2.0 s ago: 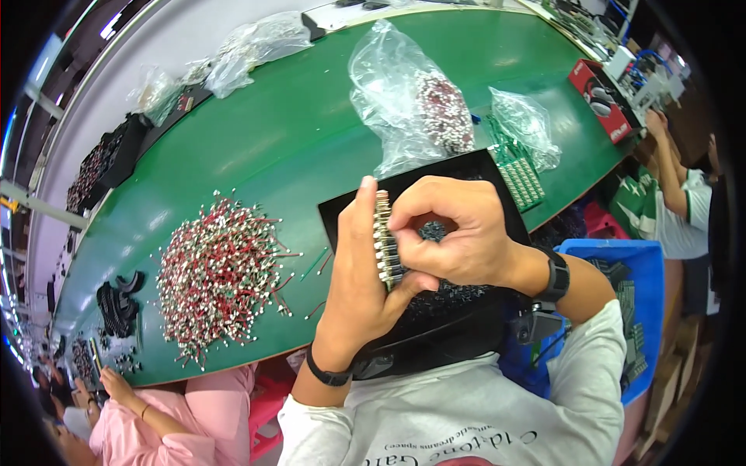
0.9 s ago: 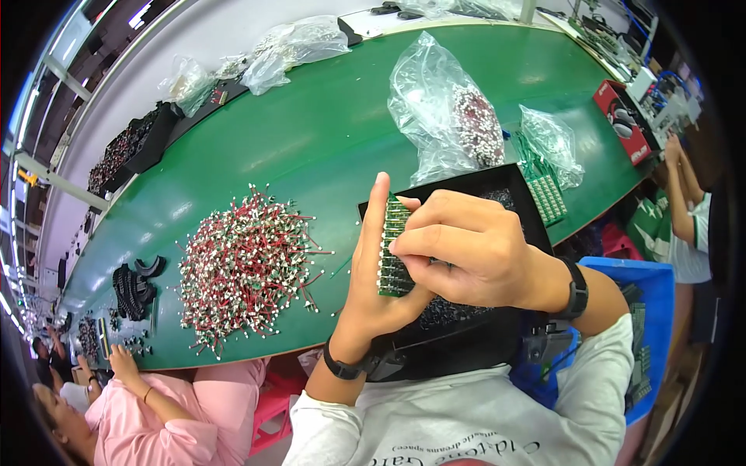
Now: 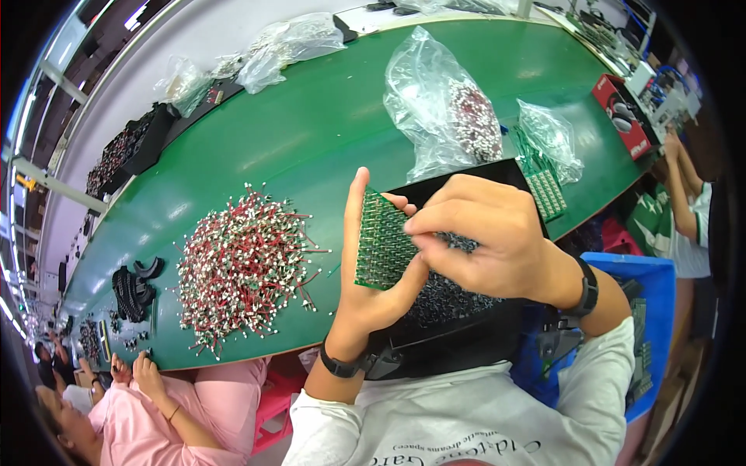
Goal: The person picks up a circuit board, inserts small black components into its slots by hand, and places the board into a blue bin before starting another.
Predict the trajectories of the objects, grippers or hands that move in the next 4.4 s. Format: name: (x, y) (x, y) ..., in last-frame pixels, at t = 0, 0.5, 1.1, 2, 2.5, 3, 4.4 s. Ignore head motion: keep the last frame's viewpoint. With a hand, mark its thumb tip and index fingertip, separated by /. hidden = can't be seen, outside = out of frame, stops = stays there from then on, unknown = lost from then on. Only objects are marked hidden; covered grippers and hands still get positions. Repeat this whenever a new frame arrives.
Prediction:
green circuit board: (382, 241) (395, 240) (374, 240) (389, 246) (396, 250) (387, 245) (385, 251)
left hand: (429, 254)/(355, 171) (432, 248)/(376, 173) (431, 274)/(350, 172) (451, 309)/(366, 180) (460, 305)/(374, 178) (446, 302)/(354, 179) (456, 308)/(351, 184)
right hand: (426, 235)/(416, 225) (416, 247)/(408, 242) (453, 223)/(447, 213) (432, 220)/(428, 212) (419, 230)/(411, 221) (436, 222)/(434, 212) (422, 231)/(419, 225)

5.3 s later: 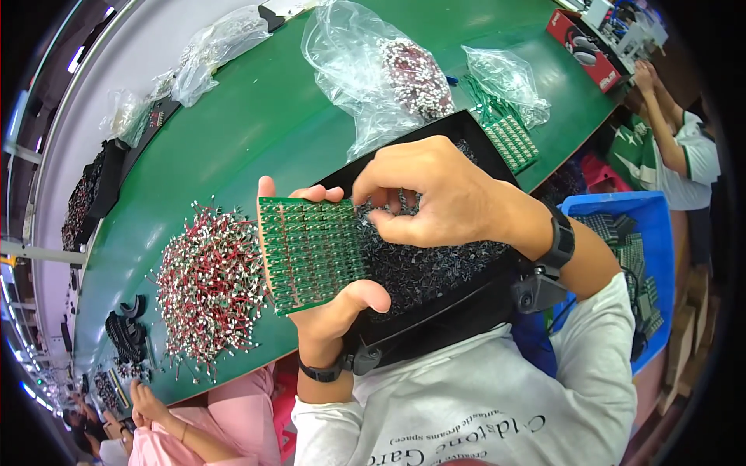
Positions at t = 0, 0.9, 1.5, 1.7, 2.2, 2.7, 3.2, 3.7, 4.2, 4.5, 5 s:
green circuit board: (311, 252) (311, 257) (316, 258) (313, 258) (310, 256) (311, 256) (310, 260) (309, 262) (312, 263) (305, 265) (312, 272)
left hand: (396, 317)/(265, 183) (402, 317)/(261, 187) (408, 307)/(260, 191) (414, 303)/(257, 190) (414, 308)/(254, 192) (412, 313)/(250, 190) (413, 319)/(254, 192) (413, 316)/(258, 192) (411, 324)/(259, 193) (412, 335)/(251, 195) (424, 327)/(246, 205)
right hand: (381, 213)/(372, 203) (364, 226)/(355, 220) (366, 234)/(356, 227) (366, 238)/(368, 232) (371, 242)/(363, 232) (367, 244)/(360, 239) (384, 236)/(375, 234) (384, 238)/(373, 233) (379, 245)/(371, 244) (385, 253)/(377, 250) (390, 244)/(383, 244)

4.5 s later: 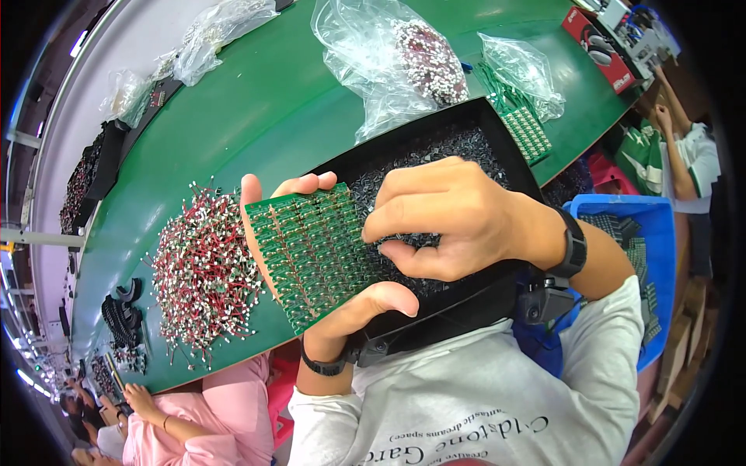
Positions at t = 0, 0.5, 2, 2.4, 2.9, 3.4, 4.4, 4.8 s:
green circuit board: (307, 254) (314, 262) (307, 275) (312, 278) (299, 276) (293, 269) (308, 256) (313, 251)
left hand: (421, 334)/(250, 176) (433, 325)/(244, 186) (426, 341)/(220, 227) (435, 346)/(223, 233) (407, 351)/(215, 202) (204, 243)/(264, 189) (389, 344)/(227, 199) (401, 322)/(233, 198)
right hand: (393, 242)/(385, 239) (398, 233)/(392, 233) (396, 270)/(381, 272) (392, 276)/(380, 272) (403, 249)/(398, 246) (382, 284)/(370, 277) (383, 275)/(364, 274) (383, 282)/(371, 276)

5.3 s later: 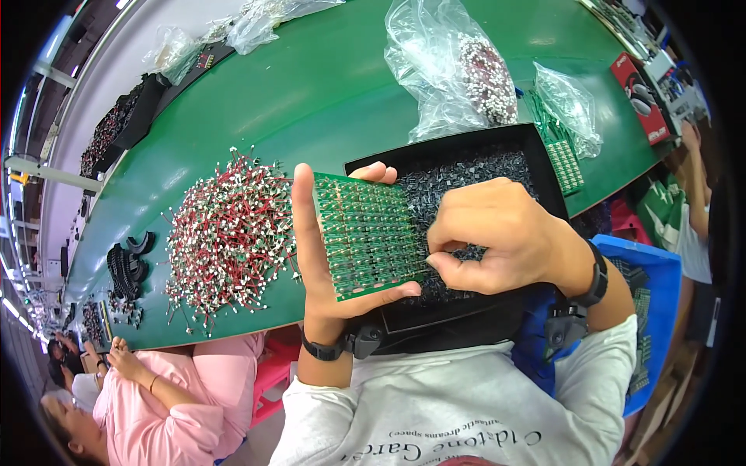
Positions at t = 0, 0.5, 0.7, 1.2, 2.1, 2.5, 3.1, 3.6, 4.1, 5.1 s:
green circuit board: (367, 234) (368, 233) (361, 232) (369, 235) (366, 234) (361, 238) (367, 243) (368, 244) (393, 263) (347, 240)
left hand: (428, 297)/(301, 160) (429, 295)/(313, 155) (420, 289)/(300, 156) (429, 296)/(309, 156) (428, 294)/(301, 158) (422, 294)/(293, 169) (427, 300)/(295, 175) (432, 293)/(287, 182) (434, 288)/(331, 162) (415, 302)/(261, 174)
right hand: (445, 252)/(437, 248) (424, 263)/(411, 263) (442, 255)/(437, 251) (423, 253)/(414, 255) (418, 242)/(411, 240) (444, 241)/(442, 240) (422, 243)/(414, 237) (411, 246)/(405, 241) (432, 213)/(430, 208) (446, 222)/(441, 215)

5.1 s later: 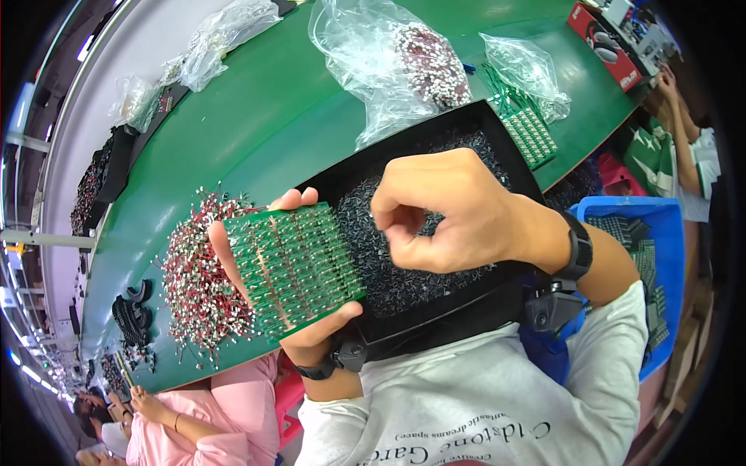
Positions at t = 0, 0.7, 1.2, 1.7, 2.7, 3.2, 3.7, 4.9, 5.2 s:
green circuit board: (295, 268) (323, 269) (323, 269) (324, 269) (335, 269) (333, 270) stops
left hand: (377, 315)/(209, 222) (401, 326)/(242, 217) (398, 323)/(247, 217) (396, 330)/(251, 216) (406, 323)/(262, 215) stops
right hand: (399, 227)/(387, 223) (366, 240)/(361, 239) (364, 236)/(353, 234) (372, 230)/(359, 224) (366, 255)/(355, 258) (383, 237)/(374, 233) (368, 264)/(360, 266) (370, 277)/(356, 274) (372, 272)/(362, 273)

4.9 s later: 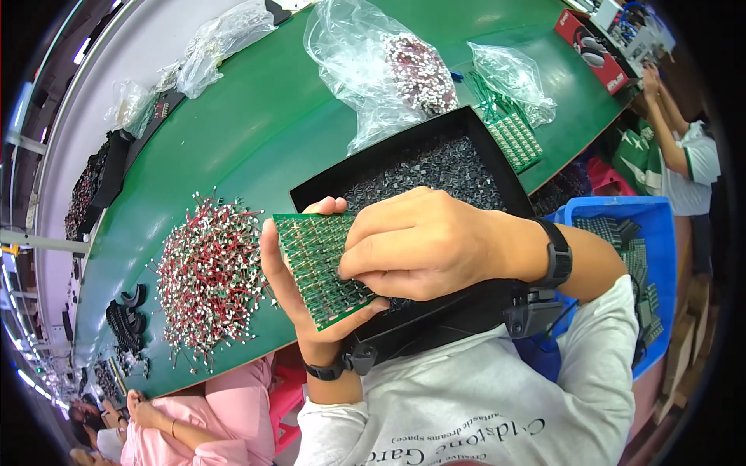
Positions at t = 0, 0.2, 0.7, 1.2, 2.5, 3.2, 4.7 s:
green circuit board: (323, 267) (326, 265) (330, 263) (331, 259) (318, 261) (315, 261) (310, 259)
left hand: (398, 314)/(260, 217) (400, 314)/(261, 219) (400, 307)/(257, 218) (406, 303)/(262, 216) (384, 295)/(254, 228) (392, 293)/(257, 228) (378, 283)/(248, 231)
right hand: (365, 275)/(352, 270) (367, 270)/(357, 269) (379, 260)/(373, 259) (376, 274)/(372, 270) (365, 236)/(356, 233) (365, 279)/(354, 276) (369, 275)/(361, 274)

